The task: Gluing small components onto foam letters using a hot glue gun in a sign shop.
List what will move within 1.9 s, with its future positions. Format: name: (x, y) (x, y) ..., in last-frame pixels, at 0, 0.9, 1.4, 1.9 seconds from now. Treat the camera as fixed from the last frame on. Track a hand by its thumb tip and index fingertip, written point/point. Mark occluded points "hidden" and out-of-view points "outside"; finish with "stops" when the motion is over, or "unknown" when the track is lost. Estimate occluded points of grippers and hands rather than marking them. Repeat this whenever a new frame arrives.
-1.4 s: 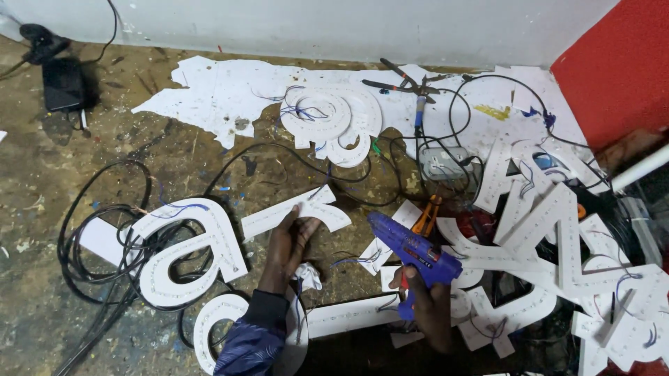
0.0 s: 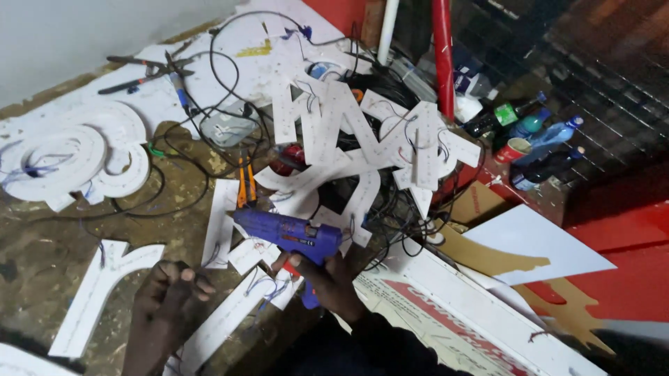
blue hot glue gun: (296, 235) (458, 168) (380, 110) (338, 65)
left hand: (191, 268)/(191, 290) (443, 225)/(433, 210) (405, 139)/(396, 129) (368, 85)/(352, 82)
right hand: (291, 257)/(277, 264) (471, 187)/(433, 185) (441, 149)/(418, 119) (403, 107)/(386, 102)

